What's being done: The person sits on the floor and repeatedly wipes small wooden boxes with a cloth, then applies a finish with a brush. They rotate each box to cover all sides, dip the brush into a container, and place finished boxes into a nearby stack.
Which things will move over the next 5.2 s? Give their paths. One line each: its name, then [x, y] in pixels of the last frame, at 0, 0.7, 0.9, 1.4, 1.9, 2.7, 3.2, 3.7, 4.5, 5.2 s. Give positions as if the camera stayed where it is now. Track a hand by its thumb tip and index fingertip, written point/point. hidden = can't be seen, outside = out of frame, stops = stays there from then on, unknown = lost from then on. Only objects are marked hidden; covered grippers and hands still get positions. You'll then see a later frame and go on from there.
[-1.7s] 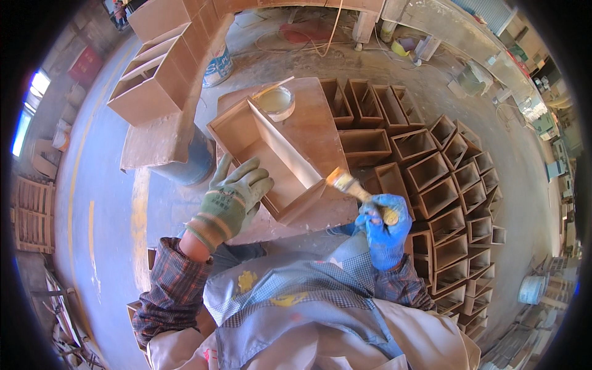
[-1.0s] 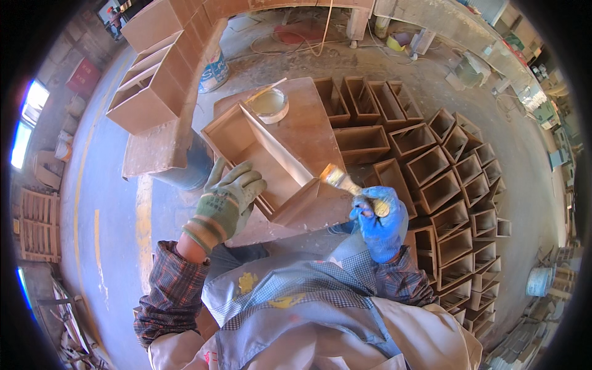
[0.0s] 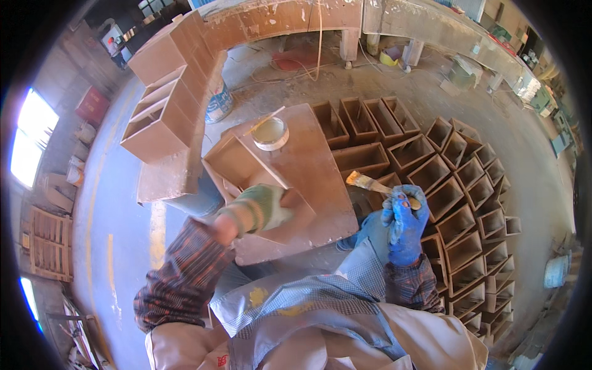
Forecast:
wooden organizer box: [257, 183] [251, 201] [253, 203] [255, 204] [249, 200] [243, 186] [246, 188] [245, 189] [249, 201] [266, 207]
paintbrush: [381, 189] [269, 211] [322, 177] [301, 195] [346, 178] [303, 231] [303, 217] [321, 204] [354, 162] [318, 123]
left hand: [286, 213]/[279, 202] [262, 229]/[262, 220] [262, 234]/[260, 222] [263, 237]/[262, 224] [210, 216]/[215, 198] [194, 202]/[206, 185] [198, 197]/[209, 182] [197, 202]/[209, 189] [244, 191]/[246, 179] [325, 208]/[321, 200]
right hand: [399, 194]/[398, 188] [306, 213]/[304, 203] [346, 178]/[345, 175] [322, 203]/[323, 196] [378, 177]/[373, 175] [344, 238]/[347, 221] [333, 234]/[340, 214] [356, 222]/[353, 204] [376, 168]/[372, 158] [336, 123]/[330, 123]

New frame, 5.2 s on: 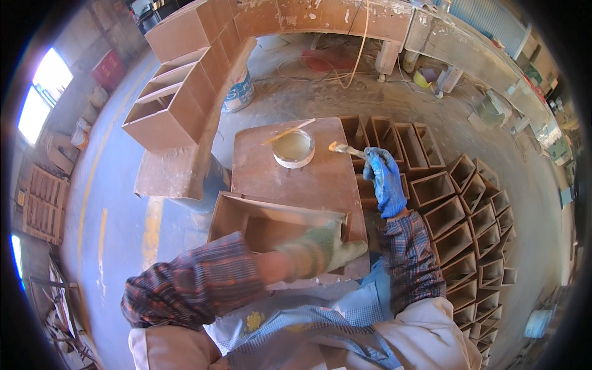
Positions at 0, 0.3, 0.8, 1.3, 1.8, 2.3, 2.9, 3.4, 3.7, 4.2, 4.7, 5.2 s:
wooden organizer box: [278, 231] [283, 233] [283, 233] [283, 233] [283, 233] [283, 233] [283, 233] [283, 233] [281, 218] [271, 211] [275, 214] [271, 210]
paintbrush: [355, 153] [310, 128] [283, 123] [306, 127] [304, 138] [300, 135] stops
stained cloth rag: hidden hidden hidden hidden [233, 223] [252, 226] [189, 228] [256, 368] [356, 282] [355, 238] [347, 287] [352, 266]
left hand: [345, 251]/[341, 238] [259, 182]/[262, 176] [292, 122]/[300, 127] [264, 128]/[272, 132] [196, 242]/[201, 245] [254, 250]/[258, 242] [195, 239]/[193, 239] [256, 339]/[265, 321] [317, 285]/[313, 245] [314, 257]/[319, 242] [314, 256]/[316, 240] [326, 246]/[328, 231]
right hand: [372, 153]/[365, 150] [333, 134]/[327, 130] [304, 156]/[304, 128] [327, 140]/[325, 146] [329, 147]/[335, 151] [373, 135]/[377, 139] [354, 171]/[365, 146] [261, 345]/[258, 300] [374, 254]/[379, 237] [345, 208]/[345, 198] [323, 268]/[330, 259] [327, 262]/[334, 248]

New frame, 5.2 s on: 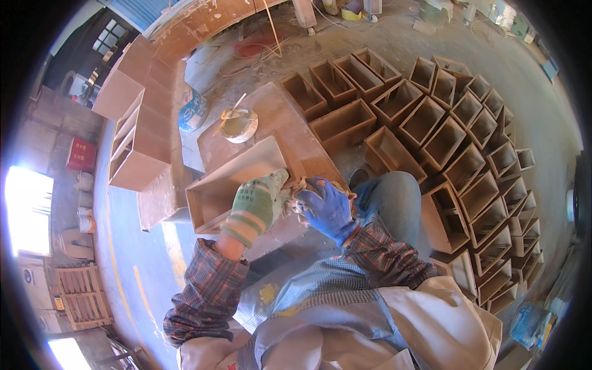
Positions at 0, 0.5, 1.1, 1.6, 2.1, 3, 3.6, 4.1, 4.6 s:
wooden organizer box: [240, 187] [253, 183] [270, 173] [272, 172] [270, 173] [256, 174] [254, 177] [251, 178] [248, 178]
stained cloth rag: [313, 199] [304, 214] [227, 238] [251, 238] [280, 226] [196, 237] [218, 234] [227, 185] [255, 279]
left hand: [287, 192]/[284, 179] [205, 190]/[190, 184] [205, 198]/[197, 189] [210, 196]/[200, 187] [207, 194]/[200, 187] [209, 239]/[195, 226] [215, 234]/[209, 223] [222, 183]/[220, 177] [260, 263]/[264, 254]
right hand: [304, 209]/[299, 192] [314, 210]/[317, 189] [227, 241]/[211, 237] [246, 244]/[236, 238] [262, 234]/[265, 232] [233, 215]/[221, 207] [240, 213]/[224, 210] [244, 216]/[227, 212] [233, 213]/[225, 205]

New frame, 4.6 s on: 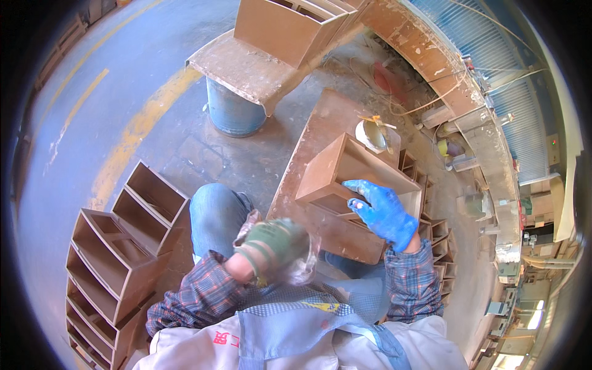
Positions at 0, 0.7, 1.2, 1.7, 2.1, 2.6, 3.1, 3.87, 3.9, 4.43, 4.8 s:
wooden organizer box: [359, 180] [381, 225] [374, 230] [378, 240] [377, 249] stops
paintbrush: [383, 133] [383, 133] [383, 133] [383, 133] [383, 133] [386, 136] [404, 119] [329, 234] [330, 235] [339, 235] [357, 227]
stained cloth rag: [287, 254] [305, 239] [288, 240] [282, 250] [302, 200] [287, 192] [289, 194] [284, 176] stops
left hand: [301, 246]/[297, 237] [323, 231]/[325, 209] [296, 235]/[299, 226] [290, 249]/[296, 237] [317, 178]/[319, 172] [312, 181]/[314, 175] [313, 178]/[314, 176] [293, 152]/[295, 140] [293, 153]/[296, 141] [299, 156]/[301, 144] [301, 159]/[304, 148]
right hand: [353, 198]/[348, 183] [346, 245]/[358, 220] [366, 265]/[371, 237] [375, 283]/[381, 254] [409, 228]/[411, 220] [386, 143]/[395, 138] [403, 127]/[405, 126] [332, 226]/[338, 222] [334, 226]/[341, 222] [345, 224]/[349, 222] [368, 213]/[371, 213]

